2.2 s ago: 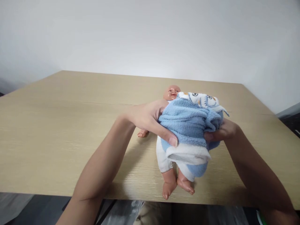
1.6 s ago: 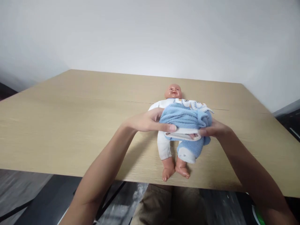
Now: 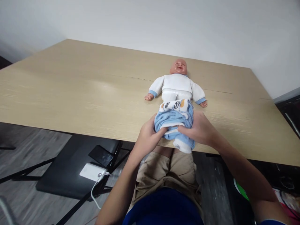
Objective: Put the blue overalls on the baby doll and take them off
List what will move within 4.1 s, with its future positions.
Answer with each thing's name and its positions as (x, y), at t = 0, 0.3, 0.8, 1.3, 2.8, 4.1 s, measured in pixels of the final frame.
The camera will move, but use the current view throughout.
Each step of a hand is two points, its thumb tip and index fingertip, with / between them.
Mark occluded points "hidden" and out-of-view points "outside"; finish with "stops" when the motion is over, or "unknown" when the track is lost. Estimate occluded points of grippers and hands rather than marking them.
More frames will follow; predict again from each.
blue fleece overalls: (174, 122) (170, 126) (170, 130) (171, 128) (171, 114) (183, 118)
left hand: (167, 125)/(167, 119) (163, 133)/(160, 128) (162, 134)/(162, 130) (162, 132)/(161, 123) (162, 119)/(163, 106) (181, 119)/(184, 117)
right hand: (176, 125)/(180, 123) (172, 129)/(174, 126) (172, 130)/(170, 122) (173, 132)/(173, 120) (175, 122)/(174, 107) (195, 109)/(190, 114)

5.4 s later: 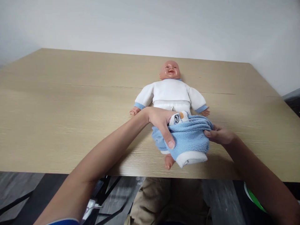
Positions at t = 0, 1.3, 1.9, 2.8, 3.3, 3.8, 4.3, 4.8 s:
blue fleece overalls: (185, 136) (187, 150) (184, 149) (182, 149) (181, 151) (184, 148) (183, 137) (180, 135)
left hand: (166, 159)/(182, 148) (184, 152)/(187, 143) (181, 150)/(185, 133) (182, 150)/(186, 132) (180, 149)/(185, 130) (181, 153)/(189, 127) (180, 146)/(183, 131) (169, 141)/(170, 128)
right hand: (201, 133)/(186, 130) (184, 163)/(188, 151) (193, 159)/(192, 155) (188, 157)/(183, 147) (187, 162)/(183, 148) (182, 159)/(189, 146) (194, 145)/(196, 140) (198, 128)/(196, 122)

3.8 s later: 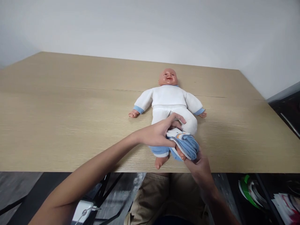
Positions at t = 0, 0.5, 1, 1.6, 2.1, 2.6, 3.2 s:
blue fleece overalls: (180, 144) (180, 136) (177, 133) (170, 126) (169, 127) (169, 115) (168, 119)
left hand: (178, 148)/(185, 126) (177, 142)/(179, 129) (168, 138)/(168, 127) (158, 111)/(155, 115) (155, 116)/(157, 120) (158, 95)/(152, 102) (158, 99)/(156, 104)
right hand: (179, 155)/(185, 143) (190, 142)/(192, 137) (192, 126)/(191, 122) (181, 117)/(179, 120) (182, 122)/(177, 117) (180, 100)/(181, 99) (179, 104)/(177, 106)

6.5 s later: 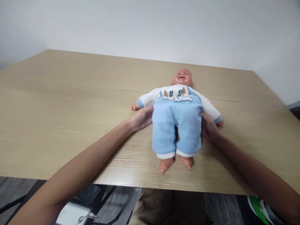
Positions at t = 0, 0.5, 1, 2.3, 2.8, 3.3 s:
blue fleece overalls: (177, 117) (179, 117) (177, 118) (175, 124) (175, 122) (174, 125)
left hand: (160, 109)/(161, 111) (162, 108)/(161, 111) (159, 110)/(158, 111) (161, 101)/(157, 102) (173, 104)/(169, 99) (162, 107)/(161, 109)
right hand: (195, 111)/(194, 113) (196, 109)/(193, 115) (195, 111)/(192, 114) (201, 103)/(201, 105) (183, 99)/(184, 101) (190, 106)/(197, 115)

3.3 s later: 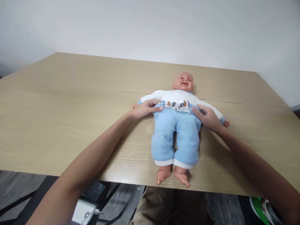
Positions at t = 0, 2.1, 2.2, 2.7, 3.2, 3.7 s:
left hand: (165, 109)/(164, 111) (160, 102)/(158, 107) (157, 100)/(157, 106) (157, 99)/(157, 102) (155, 100)/(156, 101) (158, 105)/(160, 104)
right hand: (192, 108)/(198, 117) (197, 111)/(195, 110) (197, 111)/(197, 111) (198, 98)/(201, 104) (159, 98)/(154, 95) (155, 93)/(151, 89)

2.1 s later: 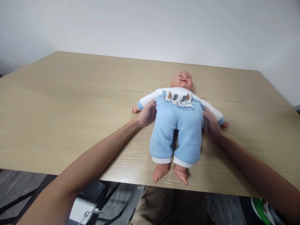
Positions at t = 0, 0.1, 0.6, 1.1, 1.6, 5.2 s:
left hand: (160, 100)/(159, 106) (157, 98)/(157, 104) (157, 97)/(157, 101) (155, 98)/(156, 99) (158, 103)/(160, 102) unknown
right hand: (198, 109)/(196, 109) (198, 109)/(198, 110) (199, 96)/(202, 102) (159, 96)/(154, 93) (155, 91)/(151, 87) (174, 92)/(182, 91)

